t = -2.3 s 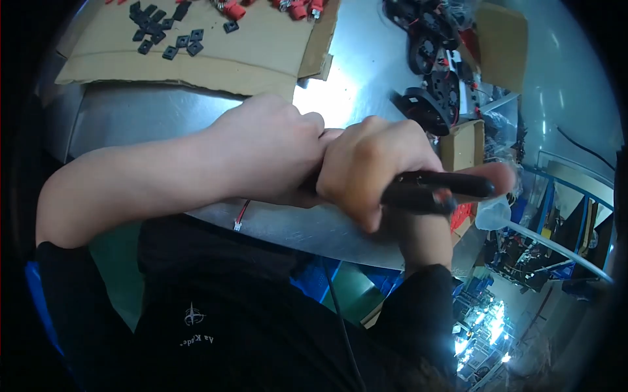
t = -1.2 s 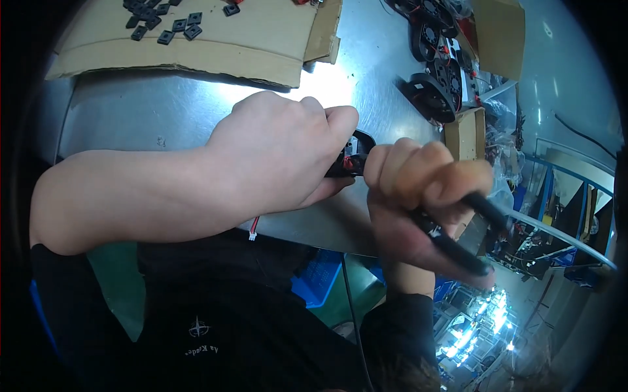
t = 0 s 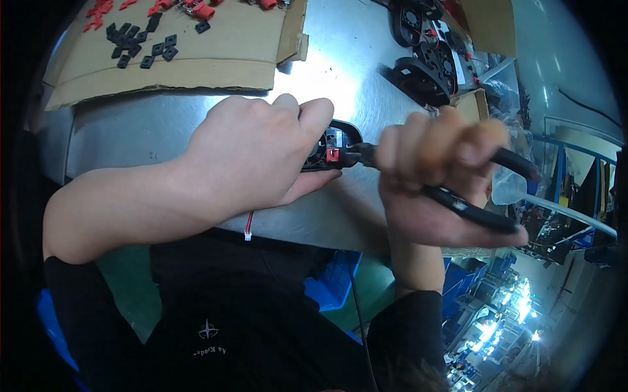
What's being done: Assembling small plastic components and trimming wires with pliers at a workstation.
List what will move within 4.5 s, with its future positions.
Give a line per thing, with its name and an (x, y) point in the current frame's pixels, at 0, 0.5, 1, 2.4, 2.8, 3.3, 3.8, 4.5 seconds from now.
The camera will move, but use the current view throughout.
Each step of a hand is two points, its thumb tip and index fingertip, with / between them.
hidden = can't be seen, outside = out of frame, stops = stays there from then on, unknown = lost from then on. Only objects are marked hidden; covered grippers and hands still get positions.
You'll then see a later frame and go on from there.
black-handled cutting pliers: (427, 174) (420, 173) (412, 172) (425, 196) (421, 184) (428, 172) (402, 194) (397, 197)
black oval fan housing: (327, 147) (329, 150) (331, 150) (338, 144) (339, 146) (345, 151) (338, 144) (321, 138)
left hand: (320, 169)/(300, 123) (320, 170)/(299, 124) (312, 173)/(303, 124) (330, 168)/(317, 117) (332, 168)/(315, 121) (335, 170)/(318, 125) (329, 162)/(311, 119) (319, 165)/(307, 111)
right hand: (534, 251)/(466, 159) (537, 252)/(444, 143) (531, 277)/(434, 130) (501, 302)/(457, 186) (499, 289)/(441, 155) (519, 244)/(446, 126) (452, 304)/(436, 154) (456, 294)/(443, 170)

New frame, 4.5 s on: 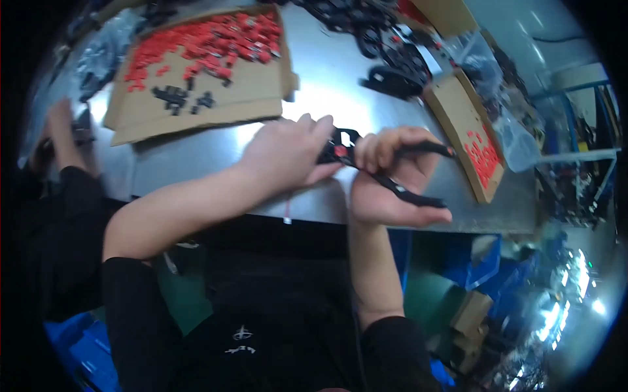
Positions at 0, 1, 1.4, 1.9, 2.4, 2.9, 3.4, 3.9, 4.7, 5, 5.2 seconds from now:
black-handled cutting pliers: (392, 169) (381, 151) (395, 141) stops
black oval fan housing: hidden (358, 9) (261, 227) (240, 188) (323, 192) (319, 199) (343, 187) (354, 185) (337, 188) stops
red connector with metal pins: hidden hidden (246, 58) (304, 129) (338, 198) (333, 197) (359, 198) (364, 197) (347, 201) (339, 190) (340, 192)
left hand: (336, 167)/(317, 130) (356, 27)/outside (264, 242)/(246, 211) (247, 212)/(236, 155) (316, 221)/(315, 160) (315, 229)/(318, 174) (333, 214)/(341, 177) (348, 195)/(355, 177) (340, 209)/(340, 179) (330, 205)/(345, 173) (329, 206)/(347, 166)
right hand: (462, 228)/(409, 133) (358, 151)/(374, 111) (249, 62)/(252, 50) (300, 132)/(304, 117) (339, 206)/(346, 194) (328, 205)/(338, 196) (350, 195)/(369, 189) (353, 202)/(373, 192) (344, 204)/(356, 196) (344, 197)/(365, 182) (344, 202)/(361, 174)

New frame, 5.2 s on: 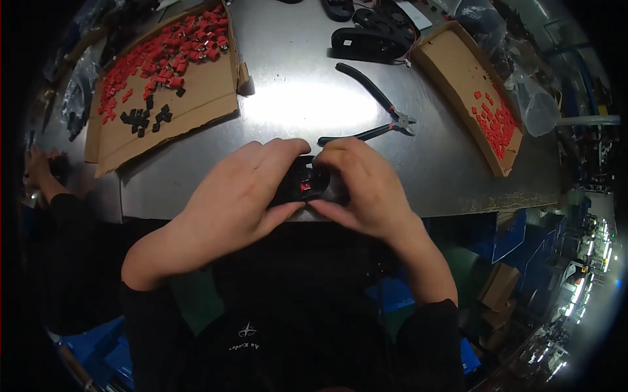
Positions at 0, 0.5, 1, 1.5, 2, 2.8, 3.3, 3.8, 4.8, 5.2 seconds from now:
black oval fan housing: (297, 180) (300, 183) (300, 186) (298, 189) (298, 187) (295, 184) (297, 183) (313, 169) (315, 166) (305, 181)
left hand: (294, 203)/(303, 155) (289, 211)/(305, 158) (285, 209)/(306, 159) (280, 207)/(301, 158) (276, 205)/(294, 158) (276, 206)/(300, 160) (278, 205)/(302, 157) (309, 190)/(315, 151) (319, 192)/(321, 158) (306, 208)/(311, 169)
right hand: (317, 194)/(327, 160) (358, 194)/(362, 182) (350, 199)/(358, 164) (315, 194)/(319, 168) (315, 192)/(315, 167) (364, 183)/(360, 176) (356, 180)/(346, 150) (355, 129)/(356, 92) (280, 99)/(280, 87) (316, 123)/(306, 107)

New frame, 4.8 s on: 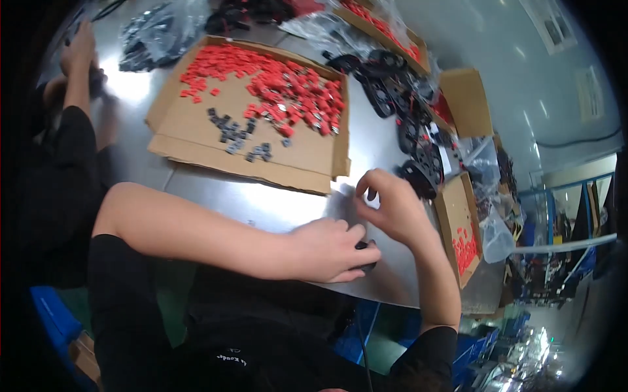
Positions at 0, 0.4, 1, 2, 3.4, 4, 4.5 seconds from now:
black-handled cutting pliers: (402, 222) (402, 222) (402, 222) (402, 222) (409, 267) (390, 277) (393, 280)
black oval fan housing: (361, 256) (352, 264) (347, 253) (345, 249) (352, 245) stops
small red plastic clip: hidden (361, 218) (364, 214) hidden (352, 251) hidden hidden
left hand: (357, 274)/(368, 252) (347, 282)/(360, 257) (338, 272)/(352, 245) (341, 273)/(353, 244) (347, 264)/(351, 236) (342, 266)/(355, 237) (346, 260)/(351, 239)
right hand: (357, 199)/(361, 190) (370, 226)/(372, 213) (367, 225)/(371, 218) (357, 273)/(357, 259) (461, 326)/(447, 221) (400, 349)/(415, 245) (414, 357)/(383, 252)

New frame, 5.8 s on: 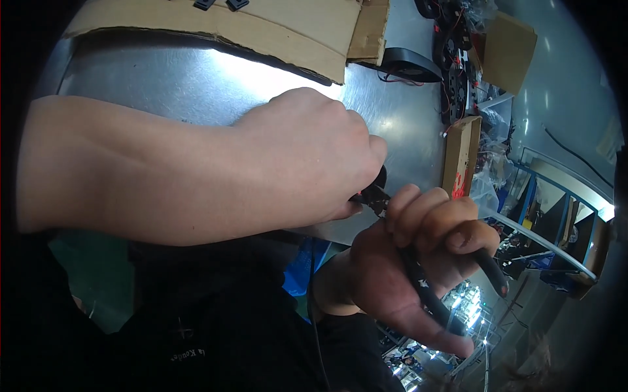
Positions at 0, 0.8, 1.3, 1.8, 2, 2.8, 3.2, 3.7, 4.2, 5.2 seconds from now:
black-handled cutting pliers: (432, 250) (439, 246) (451, 209) (457, 217) (459, 219) (413, 273) (460, 228) (476, 206) (454, 216) (435, 244)
black oval fan housing: (366, 184) (369, 189) (357, 192) (349, 202) (354, 188) (365, 170) (352, 171) (329, 165) (355, 175) (361, 180)
red connector with metal pins: hidden hidden hidden hidden (352, 194) (360, 175) (359, 177) (358, 179) (356, 180) (360, 187)
small red plastic clip: hidden hidden hidden hidden (352, 194) (360, 175) (359, 177) (358, 179) (356, 180) (360, 187)
left hand: (337, 203)/(340, 154) (336, 198)/(345, 159) (326, 204)/(341, 155) (318, 204)/(343, 161) (333, 207)/(343, 154) (325, 172)/(347, 137) (332, 173)/(348, 138) (343, 183)/(350, 142) (335, 191)/(351, 144) (338, 197)/(351, 148)
right hand: (459, 366)/(463, 239) (483, 351)/(440, 225) (517, 226)/(457, 223) (537, 227)/(439, 251) (525, 273)/(469, 227) (449, 325)/(380, 245) (507, 234)/(427, 223) (481, 236)/(414, 217) (495, 299)/(479, 185) (452, 342)/(471, 234)

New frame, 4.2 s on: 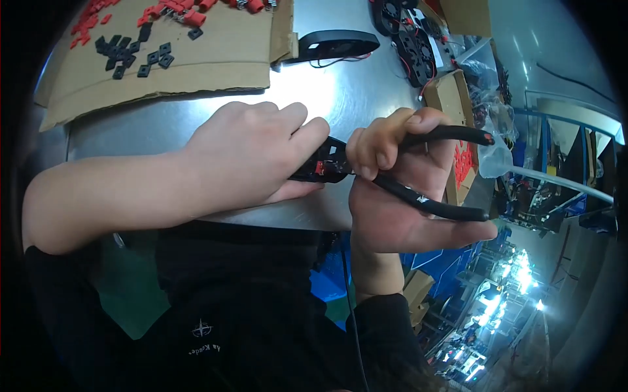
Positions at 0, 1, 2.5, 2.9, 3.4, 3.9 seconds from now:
black-handled cutting pliers: (402, 171) (394, 208) (395, 223) (377, 242) (435, 213) (416, 149)
black oval fan housing: (317, 163) (325, 166) (326, 172) (327, 169) (321, 161) outside
red connector with metal pins: (320, 168) (325, 172) (328, 177) (326, 174) (327, 165) hidden
small red plastic clip: (320, 168) (325, 172) (328, 177) (326, 174) (327, 165) hidden
left hand: (305, 183)/(301, 136) (311, 188)/(303, 140) (310, 191)/(302, 145) (312, 189)/(304, 143) (305, 179)/(317, 114) outside
right hand: (501, 259)/(423, 129) (451, 319)/(429, 186) (447, 338)/(411, 198) (403, 351)/(385, 227) (471, 289)/(466, 173) (374, 156)/(422, 99)

